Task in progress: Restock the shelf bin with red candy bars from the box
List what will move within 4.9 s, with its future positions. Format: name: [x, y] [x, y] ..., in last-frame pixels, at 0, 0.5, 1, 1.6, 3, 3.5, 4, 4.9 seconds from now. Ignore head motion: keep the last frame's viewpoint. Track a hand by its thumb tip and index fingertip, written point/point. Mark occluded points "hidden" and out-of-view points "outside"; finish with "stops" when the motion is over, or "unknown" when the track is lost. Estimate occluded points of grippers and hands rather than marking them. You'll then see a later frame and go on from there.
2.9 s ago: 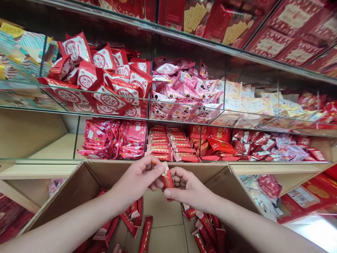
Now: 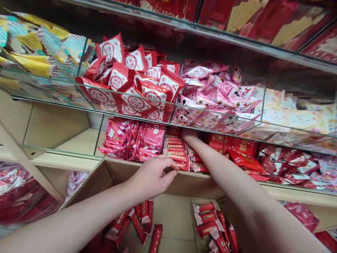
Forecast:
red candy bar: hidden hidden hidden hidden [195, 208] [196, 208] [196, 204] [197, 180]
red candy bar: hidden hidden hidden hidden [186, 208] [182, 197] [183, 193] [172, 164]
red candy bar: hidden hidden hidden hidden [178, 213] [174, 193] [175, 195] [165, 164]
left hand: [175, 172]/[177, 176] [177, 171]/[178, 175] [178, 176]/[180, 177] [179, 189]/[185, 188] [202, 242]/[188, 190] [196, 208]/[193, 190] [201, 210]/[191, 192] [187, 174]/[178, 163]
right hand: [179, 125]/[182, 119] [183, 127]/[184, 119] [201, 242]/[190, 229] outside/[192, 252] [188, 230]/[182, 203] [191, 215]/[186, 183] [203, 193]/[193, 190] [219, 188]/[215, 179]

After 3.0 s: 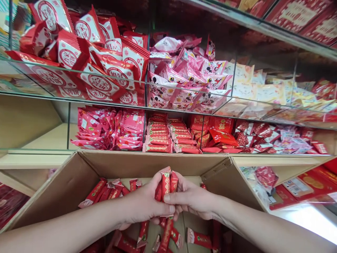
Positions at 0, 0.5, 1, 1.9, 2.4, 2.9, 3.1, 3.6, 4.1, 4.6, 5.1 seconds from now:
red candy bar: [174, 184] [174, 184] [173, 180] [172, 159] [179, 130] [174, 118] hidden hidden hidden hidden hidden
red candy bar: [166, 186] [160, 177] [160, 173] [147, 147] [150, 152] [148, 151] [149, 150] [146, 148] [158, 161] [168, 158] [164, 172]
red candy bar: [158, 191] [153, 174] [152, 176] [139, 148] [142, 151] [140, 150] [141, 151] [139, 148] [145, 160] [146, 159] [146, 157]
left hand: [178, 210]/[169, 170] [172, 183]/[171, 169] [175, 184]/[169, 171] [161, 155]/[154, 146] [158, 157]/[151, 153] [158, 159]/[153, 150] [158, 159]/[153, 151] [157, 157]/[151, 150] [163, 172]/[163, 160] [164, 170]/[163, 155] [155, 168]/[164, 149]
right hand: [165, 202]/[162, 183] [167, 190]/[166, 165] [178, 170]/[170, 169] [191, 162]/[189, 156] [186, 132]/[185, 128] [174, 113]/[176, 109] [179, 111]/[178, 108] [171, 124]/[167, 120] [165, 152]/[167, 154] [180, 142]/[179, 150] [172, 150]/[174, 159]

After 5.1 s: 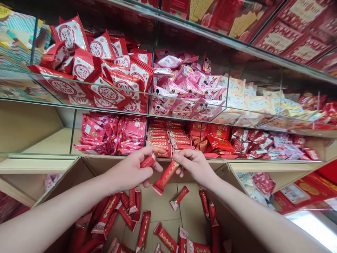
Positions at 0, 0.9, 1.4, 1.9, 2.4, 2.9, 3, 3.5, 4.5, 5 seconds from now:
red candy bar: [166, 176] [170, 135] hidden hidden hidden hidden hidden hidden hidden hidden
red candy bar: [148, 162] [149, 161] [149, 162] [146, 160] [158, 181] [161, 168] [161, 169] [167, 166] [162, 166] [164, 128]
left hand: [157, 173]/[165, 154] [161, 162]/[161, 157] [158, 166]/[160, 162] [155, 164]/[158, 149] [168, 191]/[175, 171] [166, 161]/[167, 169] [165, 161]/[166, 168] [167, 168]/[168, 162] [168, 166]/[165, 170] [155, 161]/[159, 161]
right hand: [173, 156]/[175, 164] [172, 139]/[170, 134] unknown

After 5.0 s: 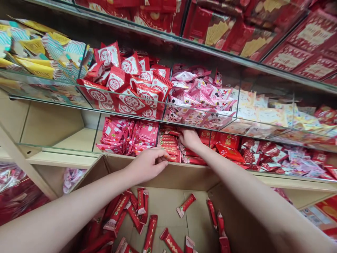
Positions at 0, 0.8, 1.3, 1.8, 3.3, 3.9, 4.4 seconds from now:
red candy bar: hidden hidden hidden hidden hidden [194, 206] [186, 201]
pair of red candy bars: hidden hidden hidden hidden hidden [181, 205] [169, 218]
left hand: [167, 163]/[171, 163] [167, 162]/[169, 164] [166, 163]/[169, 165] [166, 163]/[169, 165] [170, 202]/[174, 200] [185, 194]/[184, 186] [183, 194]/[179, 186]
right hand: [180, 135]/[178, 132] [172, 133]/[170, 128] [171, 132]/[169, 129] [172, 133]/[170, 132] outside [188, 177]/[179, 200] [180, 185]/[181, 190]

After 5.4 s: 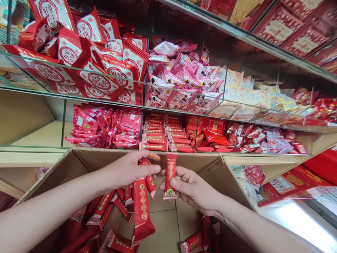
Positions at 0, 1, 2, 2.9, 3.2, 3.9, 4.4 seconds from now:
red candy bar: [170, 176] [178, 147] stops
pair of red candy bars: [144, 200] [145, 208] [149, 198] [154, 185] [150, 188] [149, 195] [155, 198]
left hand: [163, 169]/[161, 164] [164, 180]/[158, 185] [161, 167]/[158, 171] [160, 154]/[156, 157] [159, 156]/[155, 160] [161, 170]/[157, 175] [166, 187]/[163, 189]
right hand: [171, 182]/[163, 179] [183, 152]/[178, 148] [176, 152]/[173, 154] [165, 178]/[161, 170] [179, 148]/[178, 148] [177, 149]/[179, 148] [182, 149]/[186, 160]

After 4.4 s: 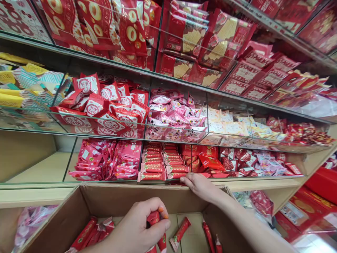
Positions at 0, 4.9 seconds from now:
pair of red candy bars: [157, 235] [140, 201]
open cardboard box: [153, 233] outside
left hand: [167, 221]/[164, 224] [141, 183]/[136, 181]

